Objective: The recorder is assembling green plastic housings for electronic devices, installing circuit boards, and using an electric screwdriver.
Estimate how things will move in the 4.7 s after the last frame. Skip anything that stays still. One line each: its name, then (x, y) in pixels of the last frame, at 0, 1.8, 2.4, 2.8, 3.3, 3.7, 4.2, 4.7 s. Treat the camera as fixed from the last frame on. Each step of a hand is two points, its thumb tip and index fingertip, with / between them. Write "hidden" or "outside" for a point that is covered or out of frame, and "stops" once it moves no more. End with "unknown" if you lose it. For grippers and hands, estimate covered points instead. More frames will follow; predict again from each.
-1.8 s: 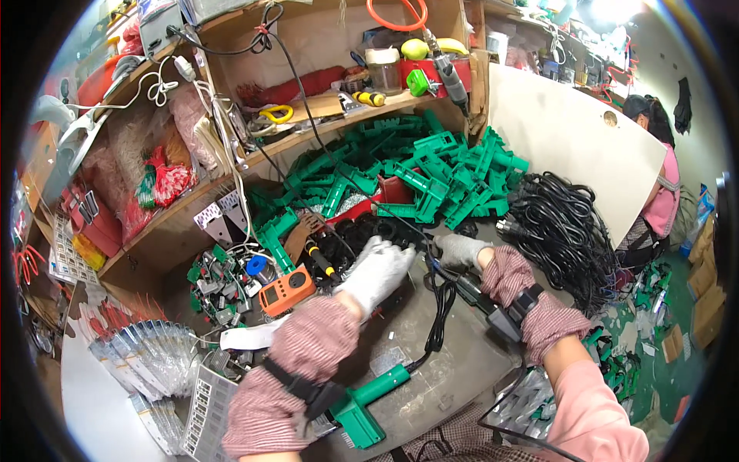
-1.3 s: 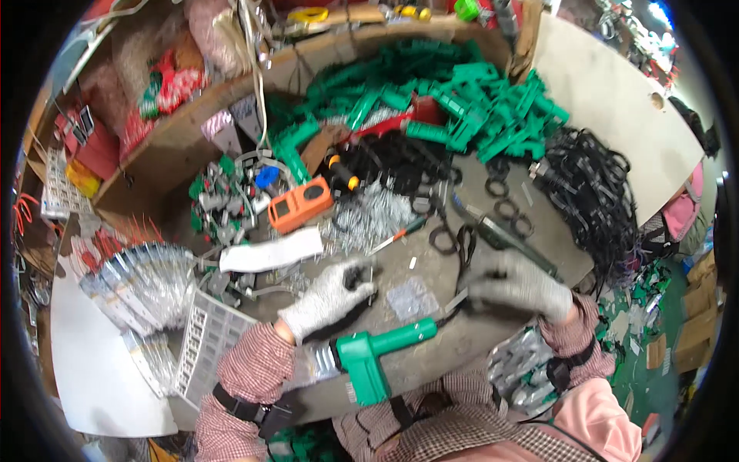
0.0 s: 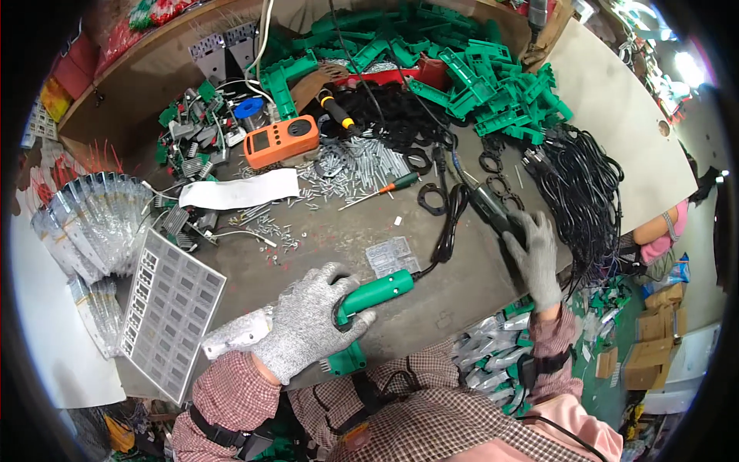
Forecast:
assembled green welding tool with cord: (346, 323) (323, 319) (335, 284) (347, 281) (334, 286) (335, 292) (352, 318) (354, 342)
dark green electric screwdriver: (494, 217) (484, 248) (424, 393) (442, 408) (492, 383) (463, 378) (437, 215) (373, 271)
left hand: (371, 318)/(360, 284) (388, 309)/(382, 290) (392, 276)/(387, 258) (400, 278)/(394, 255) (381, 283)/(383, 258) (384, 288)/(383, 260) (340, 322)/(326, 290) (337, 326)/(336, 283)
right hand: (506, 240)/(517, 210) (473, 269)/(413, 245) (424, 430)/(331, 382) (402, 428)/(354, 412) (449, 396)/(394, 391) (414, 408)/(391, 394) (463, 278)/(372, 202) (351, 257)/(299, 202)

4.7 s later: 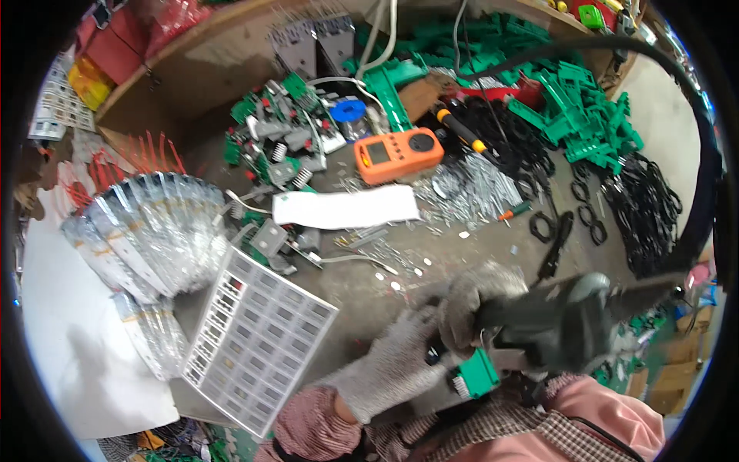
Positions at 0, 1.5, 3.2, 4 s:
assembled green welding tool with cord: (473, 372) (433, 362) (430, 357) (429, 336)
dark green electric screwdriver: (554, 321) (536, 288) (546, 303) (573, 217)
left hand: (464, 359)/(461, 316) (420, 386)/(411, 334) (418, 382)/(412, 332) (293, 236)/(285, 197)
right hand: (554, 314)/(485, 250) (585, 253)/(569, 250) (597, 271)/(583, 269) (576, 244)/(596, 206)

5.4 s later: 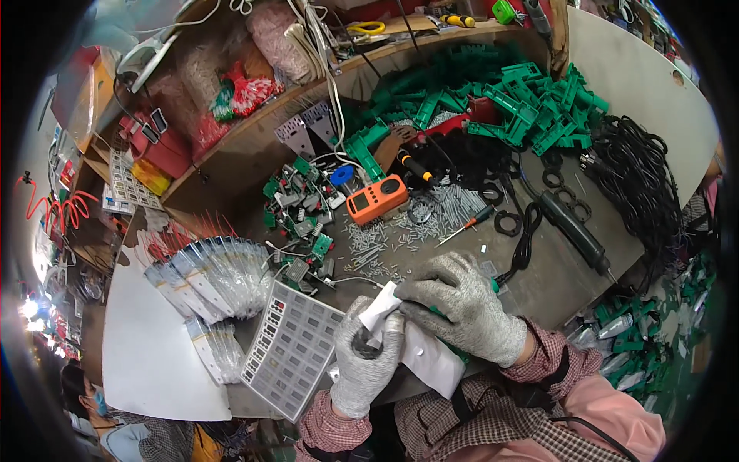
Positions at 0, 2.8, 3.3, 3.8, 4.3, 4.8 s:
bubble-wrapped heating plate with red wires: hidden hidden hidden hidden (253, 301) (393, 338)
left hand: (397, 315)/(393, 298) outside outside (244, 298)/(219, 285) (258, 296)/(242, 278) (587, 383)/(616, 331)
right hand: (410, 315)/(404, 287) (450, 324)/(446, 324) (449, 328)/(443, 329) (454, 355)/(442, 355) (508, 221)/(502, 210) (491, 171)/(490, 164)

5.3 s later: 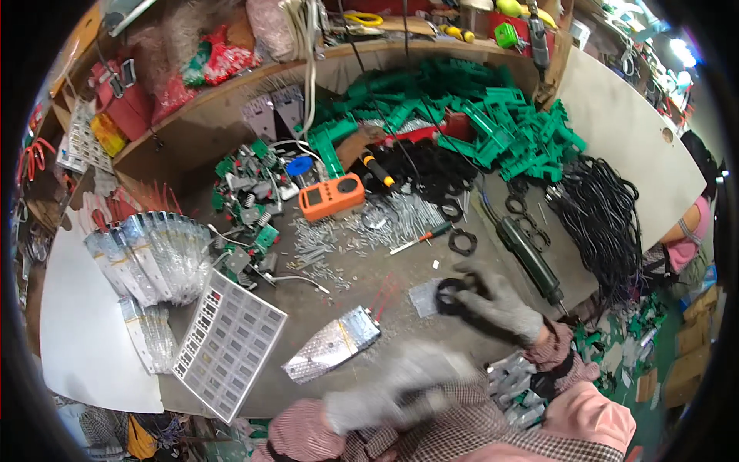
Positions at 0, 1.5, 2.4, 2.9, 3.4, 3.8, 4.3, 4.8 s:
bubble-wrapped heating plate with red wires: (333, 344) (332, 347) (325, 352) (323, 347) (329, 348) (323, 347) (306, 364) (330, 357)
black plastic ring: (450, 297) (432, 304) (416, 308) (408, 311) (399, 346) (394, 345) (379, 342) (384, 342)
left hand: (443, 395)/(459, 373) (408, 322)/(410, 312) (402, 328)/(400, 322) (400, 337)/(398, 309) (404, 355)/(401, 322) (405, 351)/(395, 318) (391, 355)/(382, 317) (454, 204)/(442, 200)
right hand: (461, 294)/(459, 268) (444, 317)/(441, 294) (421, 334)/(428, 317) (406, 337)/(416, 324) (513, 177)/(511, 173) (516, 174)/(511, 167) (491, 291)/(485, 273) (533, 221)/(537, 208)

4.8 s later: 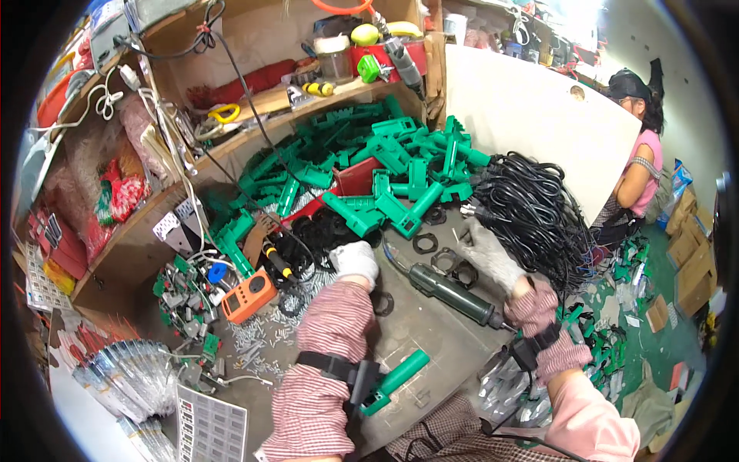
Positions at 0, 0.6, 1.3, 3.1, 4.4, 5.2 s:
dark green electric screwdriver: (454, 296) (454, 296) (454, 296) (454, 296) (463, 249) (414, 337)
bubble-wrapped heating plate with red wires: (287, 437) (307, 425) hidden (274, 445) stops
green plastic housing half: (390, 383) (390, 383) (356, 397) (297, 398) (317, 396) (320, 389)
long silver screw: (457, 236) (392, 383) (396, 393) hidden hidden hidden
left hand: (375, 257)/(363, 256) (373, 312)/(370, 303) (392, 364)/(395, 348) (344, 432)/(316, 399) (347, 430)/(317, 405) (347, 433)/(321, 404)
right hand: (456, 248)/(458, 232) (412, 380)/(404, 373) (419, 392)/(398, 385) (374, 403)/(363, 375) (456, 258)/(444, 247) (436, 295)/(418, 298)

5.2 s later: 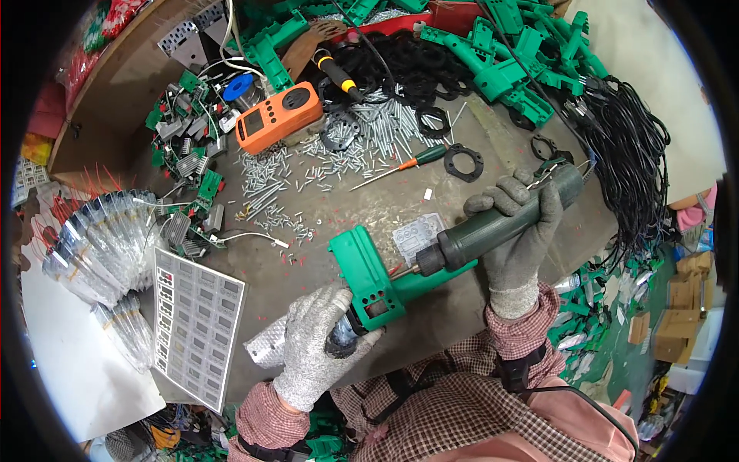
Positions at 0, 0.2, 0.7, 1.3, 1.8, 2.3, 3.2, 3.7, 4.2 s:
dark green electric screwdriver: (499, 226) (492, 224) (511, 245) (505, 244) (532, 139) (532, 167) stops
bubble-wrapped heating plate with red wires: (275, 342) (264, 339) (273, 352) (274, 340) (310, 358) (290, 375) (236, 406) stops
black plastic ring: (353, 319) (355, 323) (344, 304) (343, 302) (337, 302) (329, 303) (333, 327) (333, 327) hidden
green plastic housing half: (375, 281) (362, 280) (368, 279) (365, 273) (390, 307) (372, 324) (361, 367) stops
green circuit board with white wires: hidden hidden hidden hidden hidden hidden (201, 200) (244, 214) (446, 275)
left hand: (373, 336)/(348, 293) (375, 338)/(348, 294) (344, 337)/(354, 312) (344, 340)/(365, 313) (285, 318)/(294, 268) (316, 284)/(323, 261) (225, 249)/(198, 212) (295, 264)/(303, 219) (390, 325)/(390, 292)
right hand: (550, 184)/(528, 177) (553, 179)/(528, 172) (576, 213)/(552, 197) (571, 213)/(541, 200) (539, 155)/(546, 122) (493, 323)/(501, 314) (332, 219)/(324, 206) (266, 207)/(250, 181) (500, 268)/(443, 224)

